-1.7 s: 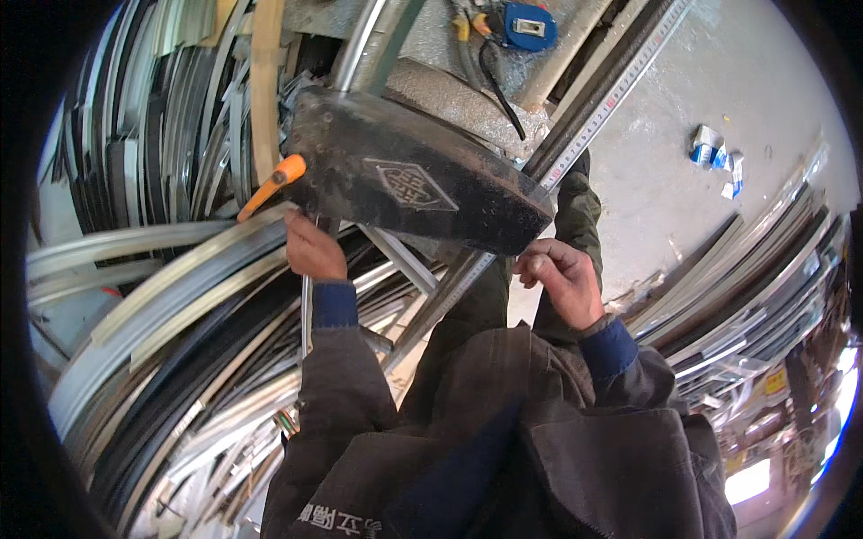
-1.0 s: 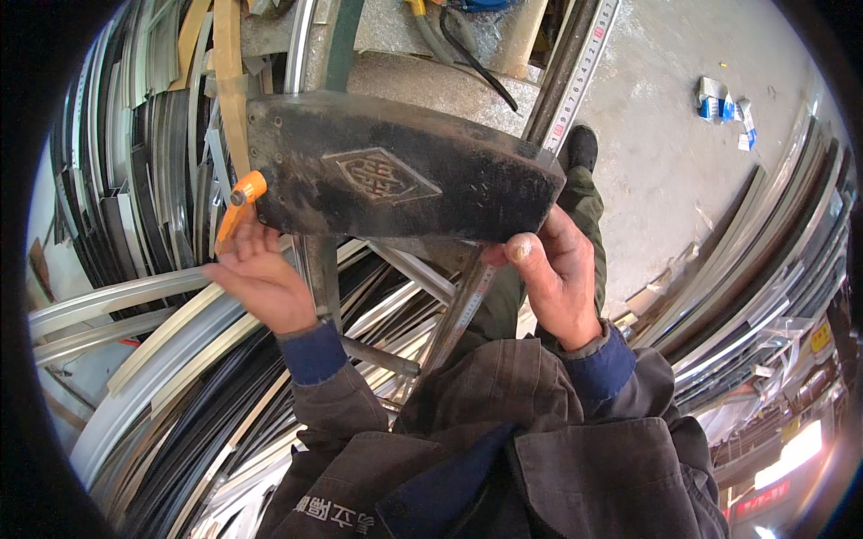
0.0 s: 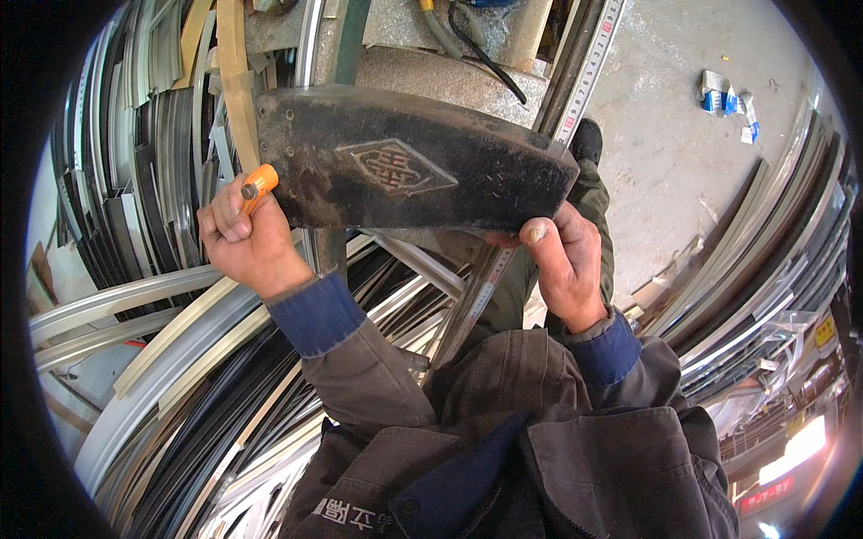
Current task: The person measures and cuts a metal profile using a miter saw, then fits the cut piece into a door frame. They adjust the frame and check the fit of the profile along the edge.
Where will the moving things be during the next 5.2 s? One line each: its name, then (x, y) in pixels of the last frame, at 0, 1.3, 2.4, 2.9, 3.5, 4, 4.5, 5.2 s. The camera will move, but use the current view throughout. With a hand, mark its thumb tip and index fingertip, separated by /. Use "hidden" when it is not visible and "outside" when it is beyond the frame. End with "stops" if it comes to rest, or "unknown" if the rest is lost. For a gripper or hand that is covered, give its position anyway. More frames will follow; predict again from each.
orange locking lever: (254, 189) (252, 190) (259, 183) (269, 205) (280, 214) stops
left hand: (203, 208)/(215, 243) (254, 192)/(257, 195) (250, 178)/(264, 213) (235, 181)/(286, 197) (237, 198)/(295, 190) (232, 224)/(259, 206) (276, 214)/(269, 190) (283, 222)/(288, 205)
right hand: (526, 218)/(506, 202) (524, 217)/(502, 210) (520, 212)/(506, 224) (514, 222)/(501, 234) (516, 210)/(500, 222) (518, 213)/(500, 226) (517, 215)/(500, 218) (520, 213)/(501, 226)

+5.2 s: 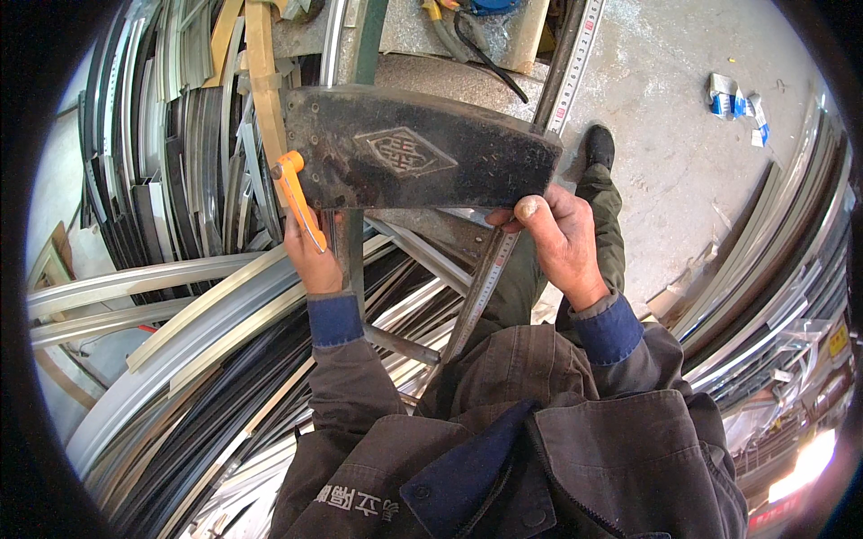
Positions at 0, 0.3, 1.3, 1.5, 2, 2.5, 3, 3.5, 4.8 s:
left hand: (303, 211)/(309, 196) (304, 208)/(313, 199) (304, 208)/(310, 196) (303, 208)/(308, 194) (303, 207)/(307, 192) (304, 205)/(312, 198) (305, 205)/(312, 201) (304, 205)/(312, 200) (307, 235)/(304, 237)

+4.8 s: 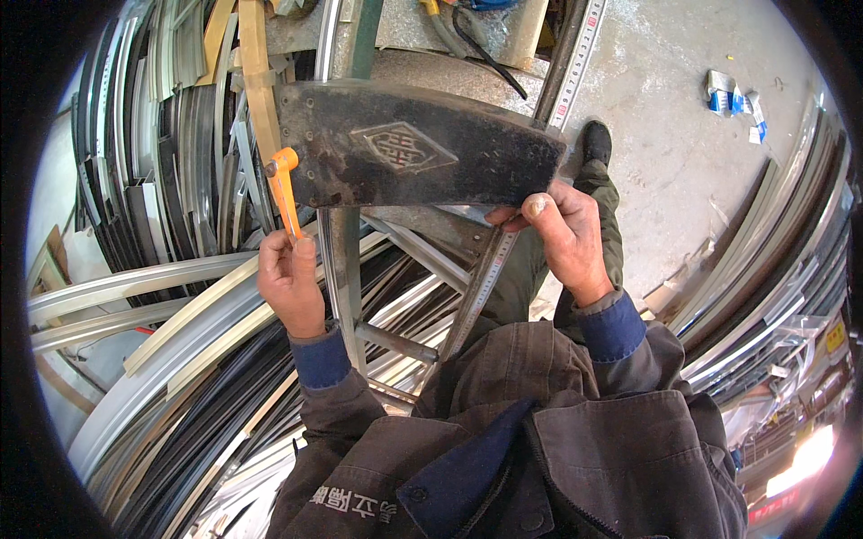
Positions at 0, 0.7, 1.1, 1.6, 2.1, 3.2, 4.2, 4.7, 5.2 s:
orange locking lever: (282, 191) (272, 188) (282, 188) (292, 174) (286, 169) (280, 177) (269, 179) (266, 178) (268, 187)
left hand: (303, 236)/(299, 237) (258, 237)/(281, 239) (246, 242)/(274, 202) (242, 201)/(257, 226) (235, 186)/(249, 222) (229, 196)/(246, 224) (222, 197)/(240, 221) (217, 203)/(239, 215) (217, 228)/(242, 209)
right hand: (526, 194)/(505, 209) (529, 195)/(504, 200) (528, 195)/(506, 206) (533, 194)/(508, 196) (537, 194)/(507, 191) (532, 193)/(505, 195) (521, 196)/(505, 209) (520, 196)/(502, 208) (521, 191)/(507, 215)

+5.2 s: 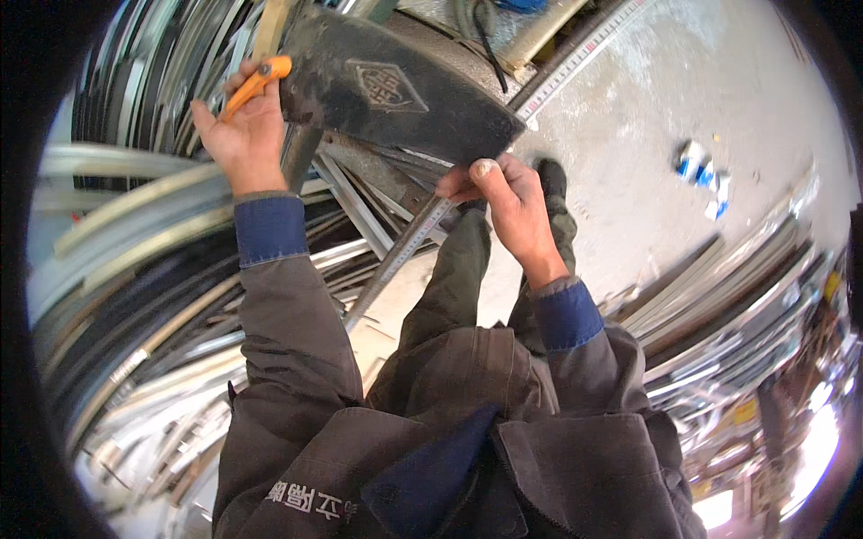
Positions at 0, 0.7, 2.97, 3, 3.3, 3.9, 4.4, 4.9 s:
left hand: (191, 108)/(224, 95) (267, 91)/(258, 85) (265, 80)/(265, 71) (265, 79)/(265, 70) (264, 80)/(267, 70) (257, 79)/(256, 81) (279, 80)/(272, 89) (284, 84)/(269, 91)
right hand: (477, 159)/(456, 179) (575, 275)/(577, 272) (629, 282)/(629, 277) (629, 282)/(629, 277) (628, 282)/(628, 277) (626, 276)/(625, 273) (641, 256)/(639, 259) (646, 236)/(642, 243)

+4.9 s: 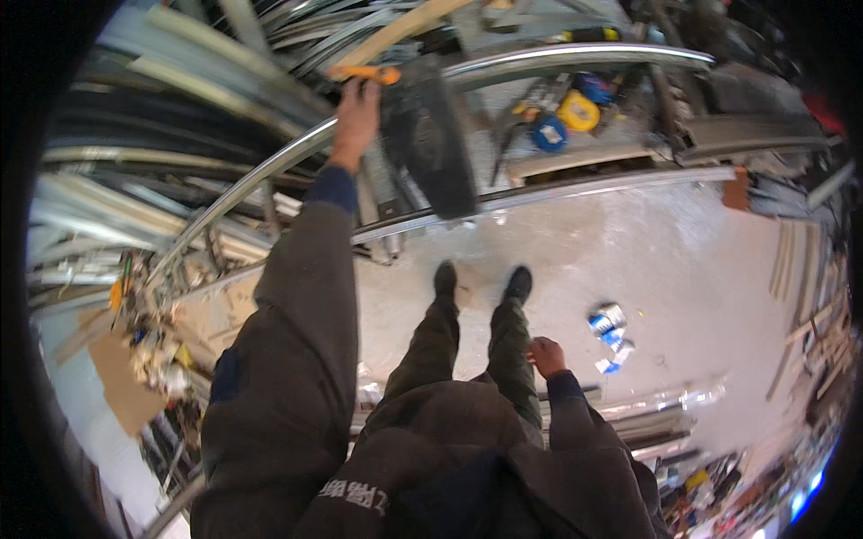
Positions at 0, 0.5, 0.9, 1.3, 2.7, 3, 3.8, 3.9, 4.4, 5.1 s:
bronze metal profile: (755, 135) (755, 135) (751, 139) (742, 137) (677, 75) (678, 76) (660, 88) (654, 92) (663, 88) (676, 76)
left hand: (374, 83)/(361, 75) (366, 95)/(345, 88) (367, 107)/(355, 100) (352, 111)/(338, 108) (495, 124)/(489, 103) (490, 119)/(481, 99) outside unknown
right hand: (530, 342)/(526, 346) (641, 242)/(631, 238) (713, 159)/(730, 176) (705, 146)/(705, 154) (723, 91)/(707, 94) (733, 88)/(716, 91) (714, 104)/(702, 105) (706, 100)/(697, 102) (705, 103)/(695, 106) (725, 96)/(710, 95)

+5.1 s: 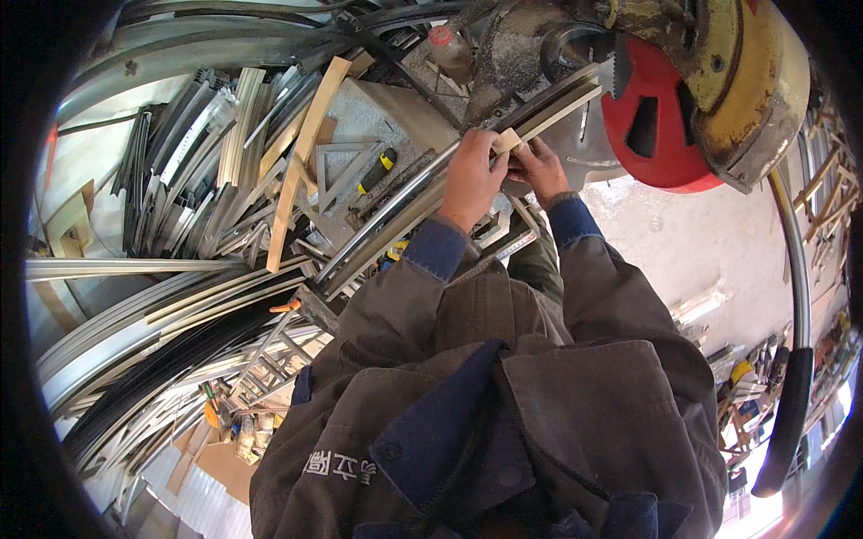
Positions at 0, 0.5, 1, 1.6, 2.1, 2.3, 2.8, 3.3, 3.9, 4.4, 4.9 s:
bronze metal profile: (438, 193) (438, 195) (428, 207) (445, 188) (446, 188) (443, 191) (442, 189) (430, 185) (438, 192) (433, 194) (433, 186)
left hand: (504, 154)/(495, 140) (503, 152)/(499, 139) (488, 160)/(474, 144) (495, 175)/(464, 144) (504, 165)/(473, 131) (501, 161)/(471, 140) (502, 157)/(468, 135) (489, 159)/(459, 138) (500, 157)/(470, 140) (506, 151)/(477, 136) (505, 150)/(480, 130)
right hand: (516, 142)/(510, 136) (517, 142)/(512, 137) (517, 143)/(513, 142) (519, 141)/(513, 143) (516, 142)/(512, 141) (514, 141)/(512, 140) (571, 183)/(566, 175) (774, 53)/(759, 37) (729, 25)/(728, 2) unknown

